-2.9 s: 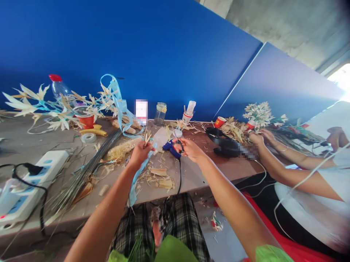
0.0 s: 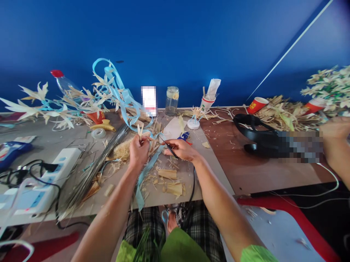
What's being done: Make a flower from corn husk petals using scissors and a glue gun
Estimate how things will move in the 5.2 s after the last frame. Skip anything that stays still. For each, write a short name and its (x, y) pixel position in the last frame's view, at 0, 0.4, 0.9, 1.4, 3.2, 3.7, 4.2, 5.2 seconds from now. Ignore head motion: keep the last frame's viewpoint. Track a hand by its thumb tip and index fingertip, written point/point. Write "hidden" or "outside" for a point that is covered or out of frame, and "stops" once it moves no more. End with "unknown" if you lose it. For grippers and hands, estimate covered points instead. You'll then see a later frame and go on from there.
small corn husk flower on a wire stem: (140, 132) (140, 132) (141, 133) (142, 133) (135, 133) (139, 134) (150, 136) (152, 136)
left hand: (149, 142)/(148, 141) (147, 141)/(147, 141) (148, 142)/(149, 142) (149, 142)/(149, 142) (147, 138)/(146, 140) (151, 138)/(148, 141) (160, 141)/(156, 144) (161, 142)/(157, 144)
right hand: (164, 153)/(160, 147) (165, 157)/(161, 151) (164, 157)/(160, 151) (165, 158)/(161, 152) (166, 151)/(164, 148) (157, 153)/(158, 145) stops

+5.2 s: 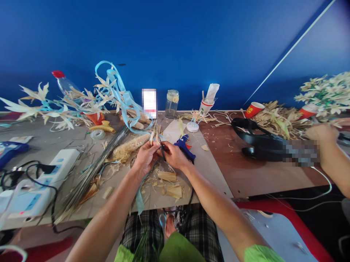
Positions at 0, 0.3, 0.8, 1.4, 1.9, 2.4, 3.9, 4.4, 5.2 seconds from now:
black-handled scissors: (162, 148) (161, 148) (162, 148) (162, 148) (161, 147) (163, 147) (163, 147) (165, 145) (164, 157)
left hand: (162, 144)/(157, 146) (162, 143)/(157, 146) (162, 144)/(156, 146) (160, 144)/(155, 145) (161, 144)/(156, 145) (161, 144)/(155, 146) (161, 144)/(157, 145) (157, 142)/(152, 146) (155, 142)/(153, 145)
right hand: (158, 152)/(157, 145) (158, 152)/(156, 145) (157, 153)/(156, 146) (158, 153)/(156, 146) (159, 153)/(156, 146) (160, 150)/(157, 144) (158, 152)/(156, 145) (162, 149)/(164, 142) (162, 152)/(167, 153)

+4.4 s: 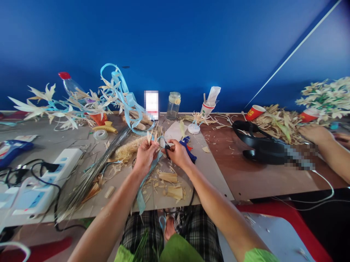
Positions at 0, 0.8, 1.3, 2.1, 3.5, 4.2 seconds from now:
black-handled scissors: (167, 146) (165, 158) stops
small corn husk flower on a wire stem: (150, 138) (151, 136) (152, 136) (154, 135) (161, 139) (158, 136)
right hand: (164, 150)/(166, 143) (164, 153)/(169, 154) (159, 139)/(159, 142) (163, 137)/(162, 139) (166, 135)/(164, 139) (162, 140)/(162, 141)

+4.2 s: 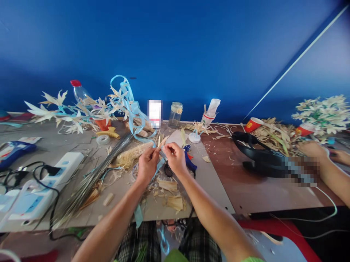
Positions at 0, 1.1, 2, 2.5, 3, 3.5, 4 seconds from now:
left hand: (159, 150)/(161, 155) (163, 155)/(168, 154) (163, 152)/(164, 150) (161, 151)/(161, 150) (162, 151)/(158, 150) (163, 152)/(158, 150) (166, 155)/(163, 154)

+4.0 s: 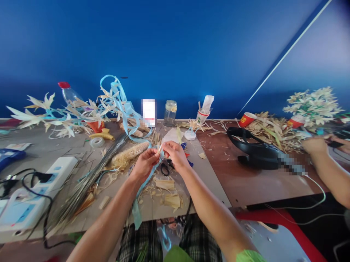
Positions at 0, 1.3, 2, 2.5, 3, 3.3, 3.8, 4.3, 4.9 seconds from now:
left hand: (160, 154)/(158, 154) (160, 153)/(156, 152) (158, 151)/(153, 151) (156, 151)/(151, 150) (161, 153)/(156, 153) (160, 153)/(156, 153) (159, 153)/(154, 154) stops
right hand: (162, 144)/(162, 149) (172, 139)/(171, 142) (164, 147)/(166, 151) (165, 146)/(166, 149) (163, 146)/(162, 148) (162, 146)/(165, 144) (159, 151)/(157, 153) (154, 157)/(152, 158) (158, 152)/(157, 149)

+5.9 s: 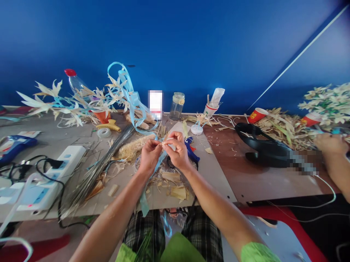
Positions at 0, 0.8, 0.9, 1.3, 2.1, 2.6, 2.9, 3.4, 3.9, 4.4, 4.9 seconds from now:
small corn husk flower on a wire stem: (164, 143) (164, 138) (165, 138) (167, 142) (170, 144) (171, 146) stops
left hand: (164, 144)/(159, 145) (162, 142)/(158, 144) (163, 143)/(159, 145) (165, 146)/(163, 147) (167, 148)/(162, 150) (169, 150)/(166, 149) stops
right hand: (165, 145)/(163, 145) (172, 147)/(171, 136) (174, 144)/(176, 130) (172, 144)/(167, 143) (180, 134)/(174, 138) (171, 140)/(172, 145) (171, 139)/(173, 145) (172, 138)/(174, 144) (175, 134)/(177, 142) (173, 137)/(175, 143) (172, 138)/(174, 144)

